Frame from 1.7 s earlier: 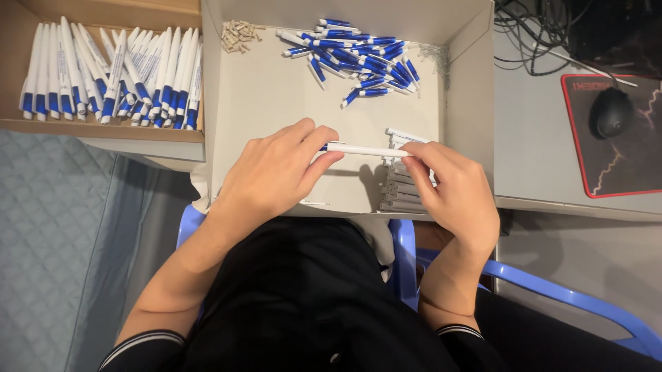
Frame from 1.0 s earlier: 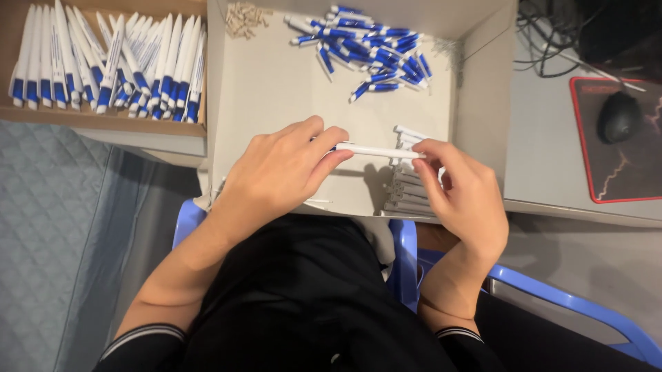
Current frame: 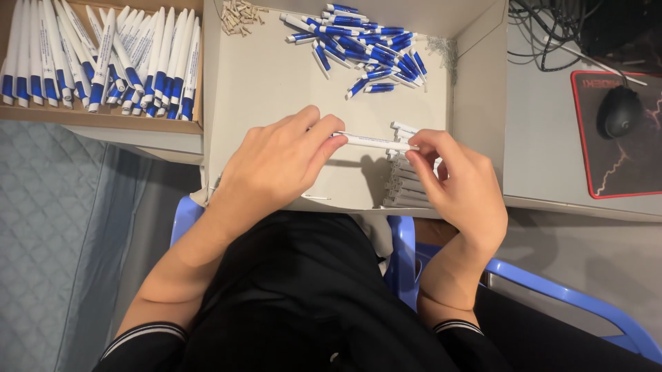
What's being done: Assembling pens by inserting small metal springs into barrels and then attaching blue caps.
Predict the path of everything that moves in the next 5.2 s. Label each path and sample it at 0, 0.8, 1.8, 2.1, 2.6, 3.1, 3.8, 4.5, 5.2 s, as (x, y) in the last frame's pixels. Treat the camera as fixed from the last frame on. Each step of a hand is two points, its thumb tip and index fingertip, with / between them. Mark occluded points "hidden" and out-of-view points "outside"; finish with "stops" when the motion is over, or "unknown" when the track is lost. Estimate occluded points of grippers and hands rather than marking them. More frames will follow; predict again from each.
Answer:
white pen with blue grip: (368, 142) (382, 139) (366, 111) (364, 119) (364, 116) (363, 116) stops
left hand: (339, 141)/(331, 137) (347, 142)/(348, 127) (314, 119)/(315, 122) (312, 131)/(319, 128) (310, 125)/(320, 122) (311, 124)/(322, 120) (313, 125)/(327, 116) (311, 127)/(327, 118) (311, 127)/(323, 120)
right hand: (414, 154)/(415, 149) (441, 147)/(442, 143) (423, 117)/(412, 115) (422, 120)/(411, 118) (423, 121)/(412, 116) (425, 114)/(413, 125) (420, 120)/(407, 126) (419, 123)/(409, 131) (423, 120)/(410, 132)

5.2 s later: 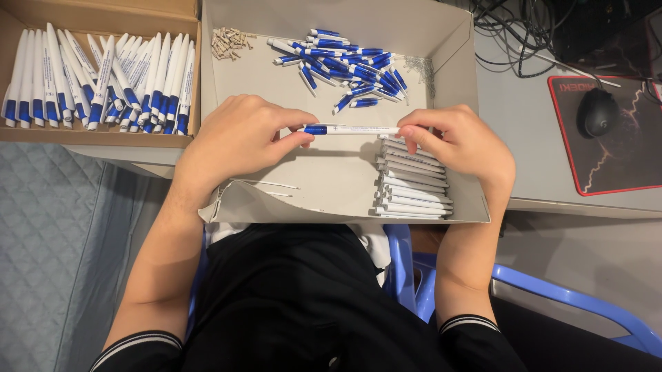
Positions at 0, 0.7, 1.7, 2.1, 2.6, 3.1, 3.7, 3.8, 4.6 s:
white pen with blue grip: (351, 130) (350, 130) (352, 131) (353, 130) (354, 135) (352, 133) (136, 67) (139, 69) (152, 74)
left hand: (301, 137)/(313, 131) (301, 137)/(312, 132) (301, 141)/(311, 140) (304, 139)/(317, 134) (307, 141)/(316, 141) (306, 137)/(318, 129) (119, 93)/(135, 107) (128, 92)/(132, 99) (247, 135)/(247, 146)
right hand: (407, 127)/(397, 138) (408, 125)/(397, 136) (405, 133)/(396, 144) (404, 130)/(392, 135) (404, 132)/(399, 149) (403, 131)/(405, 157) (405, 139)/(401, 145) stops

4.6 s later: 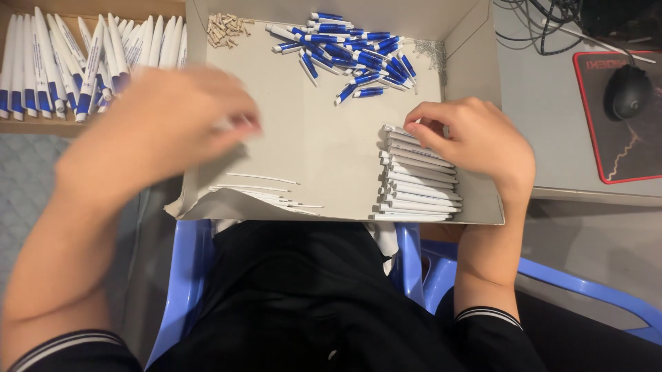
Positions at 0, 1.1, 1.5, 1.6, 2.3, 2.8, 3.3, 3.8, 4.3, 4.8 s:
thin white ink refill: (263, 178) (264, 176) (280, 164) (285, 156) (299, 126) stops
small metal spring: hidden hidden hidden hidden hidden hidden hidden (418, 62) (340, 113) (331, 111)
left hand: (242, 124)/(243, 136) (267, 176)/(263, 178) (282, 166)/(277, 165) (290, 159)/(287, 157) (311, 135)/(308, 134) (308, 128)/(301, 132) (308, 128)/(303, 134) (307, 126)/(301, 134) (307, 128)/(306, 137) (305, 128)/(306, 137)
right hand: (412, 126)/(411, 132) (420, 128)/(410, 131) (419, 128)/(409, 131) (419, 129)/(409, 132) (418, 128)/(408, 131) (451, 46)/(443, 60) (421, 88)/(434, 91) (434, 59)/(447, 68) (347, 106)/(378, 115) (375, 88)/(376, 121)

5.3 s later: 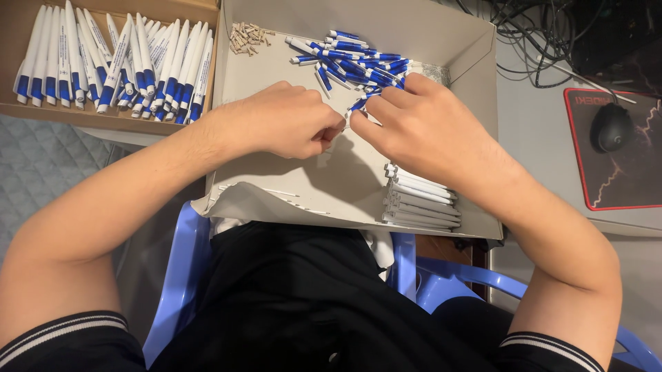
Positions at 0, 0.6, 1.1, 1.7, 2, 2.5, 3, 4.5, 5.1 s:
thin white ink refill: (316, 136) (315, 136) (316, 136) (318, 137) (325, 136) (323, 119) (331, 123) hidden hidden
white pen barrel: (421, 150) (421, 150) (421, 150) (421, 150) (421, 151) (416, 110) (400, 118) (373, 127) (372, 127)
left hand: (320, 138)/(317, 144) (319, 138)/(309, 146) (318, 145)/(318, 142) (319, 141)/(316, 142) (318, 136)/(315, 135) (315, 121)/(309, 118) (315, 124)/(301, 126) (350, 149)/(349, 152) (341, 155)/(339, 159)
right hand: (393, 104)/(390, 132) (377, 109)/(371, 131) (342, 133)/(359, 135) (405, 140)/(407, 138) (400, 144)/(402, 140) (403, 114)/(401, 106) (387, 120)/(384, 112) (368, 136)/(366, 129) (368, 135)/(365, 131)

